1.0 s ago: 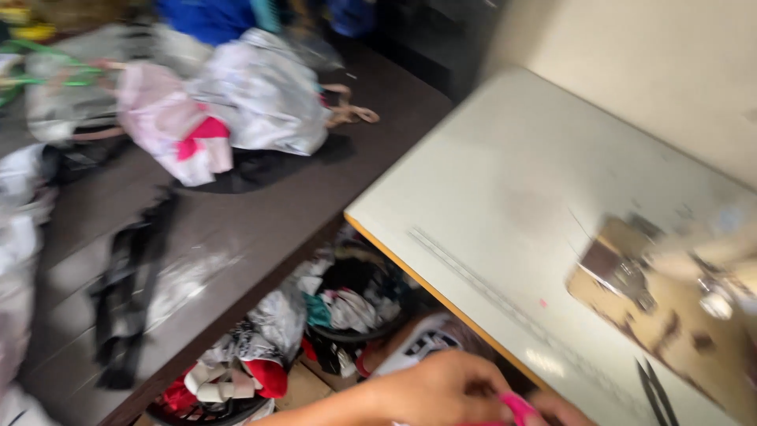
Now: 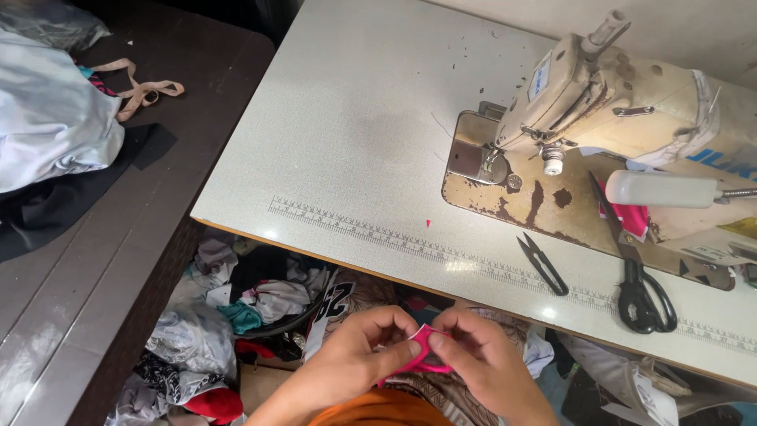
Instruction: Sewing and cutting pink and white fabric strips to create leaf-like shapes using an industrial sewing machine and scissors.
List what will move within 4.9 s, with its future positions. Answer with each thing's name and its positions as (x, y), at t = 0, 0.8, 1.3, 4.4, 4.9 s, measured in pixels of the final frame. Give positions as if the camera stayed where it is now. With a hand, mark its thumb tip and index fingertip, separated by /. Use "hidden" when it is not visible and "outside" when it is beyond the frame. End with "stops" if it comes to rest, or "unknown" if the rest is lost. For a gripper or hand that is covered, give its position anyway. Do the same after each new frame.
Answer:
bright pink fabric strip: (420, 353) (414, 340) (402, 327) (505, 280) (505, 280)
small black thread snips: (543, 264) (474, 329) (546, 286) hidden hidden
bunch of pink and white fabric scraps: hidden hidden hidden (271, 324) (248, 292)
left hand: (422, 344)/(419, 345) (431, 326)/(429, 328) (412, 321)/(411, 320) (281, 339)/(277, 329) (211, 295)/(219, 282)
right hand: (430, 335)/(432, 346) (466, 339)/(468, 314) (530, 294)/(535, 276) unknown

